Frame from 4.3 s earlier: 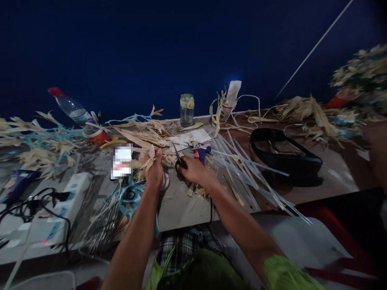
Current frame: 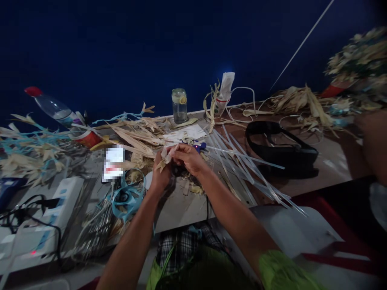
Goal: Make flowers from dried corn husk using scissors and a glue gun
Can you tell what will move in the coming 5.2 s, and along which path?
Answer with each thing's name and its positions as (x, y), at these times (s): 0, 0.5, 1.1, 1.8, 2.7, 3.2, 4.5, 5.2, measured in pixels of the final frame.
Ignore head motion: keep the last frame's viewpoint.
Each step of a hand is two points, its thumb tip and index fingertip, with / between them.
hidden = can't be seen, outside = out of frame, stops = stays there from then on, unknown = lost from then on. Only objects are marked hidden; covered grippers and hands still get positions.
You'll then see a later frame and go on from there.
corn husk flower: (164, 160) (183, 149) (179, 157) (176, 159) (176, 158) (177, 158) (172, 159) (160, 152)
single corn husk petal: (172, 151) hidden hidden hidden hidden hidden (177, 156) (177, 157)
left hand: (172, 157)/(171, 150) (176, 169)/(179, 151) (178, 163)/(179, 162) (175, 161)/(177, 158) (172, 160)/(172, 160) (174, 160)/(174, 160) (173, 160)/(173, 156) (170, 158)/(167, 158)
right hand: (171, 153)/(174, 155) (184, 142)/(188, 146) (181, 145)/(185, 148) (178, 149)/(179, 153) (178, 152)/(178, 153) (178, 151)/(180, 154) (176, 161)/(182, 164) (177, 157)/(179, 160)

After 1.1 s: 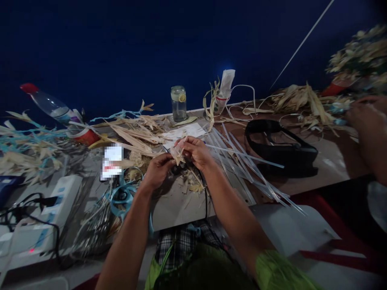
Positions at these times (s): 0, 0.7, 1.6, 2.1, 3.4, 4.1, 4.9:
corn husk flower: (177, 155) (174, 158) (174, 156) (176, 156) (170, 157) (158, 151) (161, 151)
left hand: (176, 162)/(177, 161) (174, 159)/(175, 157) (170, 158)/(170, 159) (172, 159)/(173, 159) (172, 158)/(172, 154) (168, 156)/(166, 156) (170, 157)/(167, 158)
right hand: (179, 143)/(183, 146) (176, 147)/(178, 152) (176, 150)/(176, 152) (176, 150)/(178, 152) (174, 159)/(180, 162) (176, 156)/(177, 159) (176, 154)/(178, 158)

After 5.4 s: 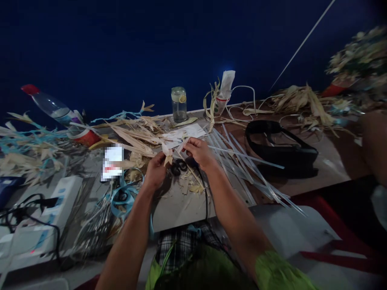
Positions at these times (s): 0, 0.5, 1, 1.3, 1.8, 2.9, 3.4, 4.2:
corn husk flower: (167, 154) (175, 159) (175, 158) (176, 159) stops
single corn husk petal: (182, 146) (179, 151) (179, 152) (180, 152) (180, 154) (180, 153) (181, 156) (179, 151)
left hand: (172, 159)/(175, 153) (175, 161)/(177, 155) (174, 162)/(177, 158) (175, 162)/(177, 157) (174, 161)/(175, 156) (177, 163)/(179, 158) stops
right hand: (183, 145)/(185, 150) (179, 151)/(180, 153) (179, 152)/(179, 155) (178, 152)/(179, 155) (177, 152)/(178, 153) (180, 153)/(179, 154) (178, 155)/(178, 156) (183, 147)/(181, 142)

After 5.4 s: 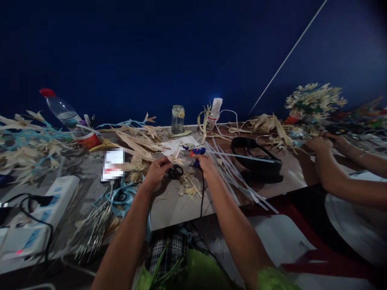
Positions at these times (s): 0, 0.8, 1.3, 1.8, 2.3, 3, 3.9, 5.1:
corn husk flower: (175, 160) (176, 160) (178, 164) (182, 167) (183, 168) (183, 168) (182, 167) (178, 162)
blue glue gun: (198, 152) (200, 146) (206, 151) (208, 153) (207, 154) (205, 156) (204, 155) (200, 151)
left hand: (173, 165)/(171, 166) (175, 163)/(175, 161) (175, 166)/(176, 166) (176, 169)/(179, 170) (178, 171)/(179, 171) (177, 170)/(179, 172) (177, 170)/(179, 170) (176, 165)/(175, 161)
right hand: (194, 155)/(196, 158) (196, 154)/(192, 153) (204, 159)/(200, 161) (207, 163)/(205, 167) (206, 164)/(206, 168) (204, 166)/(218, 168) (203, 166)/(218, 167) (196, 147)/(196, 151)

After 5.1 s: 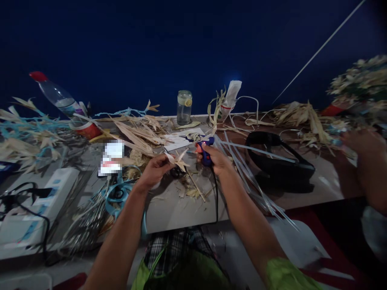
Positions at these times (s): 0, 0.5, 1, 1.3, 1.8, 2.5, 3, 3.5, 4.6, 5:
blue glue gun: (205, 150) (196, 155) (193, 159) stops
right hand: (201, 144)/(201, 148) (194, 149)/(192, 152) (195, 157)/(194, 159) (190, 154)/(188, 152) (183, 159)/(182, 155) (183, 158)/(183, 158) (182, 157)/(184, 159) (181, 158)/(183, 160) (185, 154)/(182, 152) (182, 154)/(182, 159)

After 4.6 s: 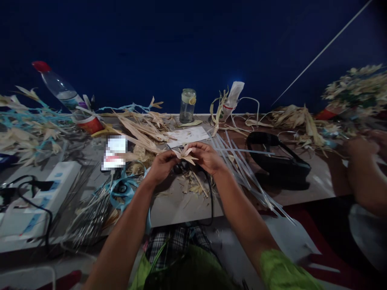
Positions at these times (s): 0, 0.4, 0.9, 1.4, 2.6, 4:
corn husk flower: (187, 156) (188, 160) (190, 162) (176, 148) (183, 147) (178, 147)
left hand: (180, 161)/(179, 161) (183, 162)/(183, 162) (184, 165)/(183, 165) (174, 152)/(171, 154) (176, 154)/(178, 151) (179, 153)/(178, 152)
right hand: (192, 149)/(188, 148) (189, 150)/(188, 155) (193, 147)/(194, 149) (184, 154)/(184, 151) (181, 151)/(180, 153) (182, 153)/(182, 157)

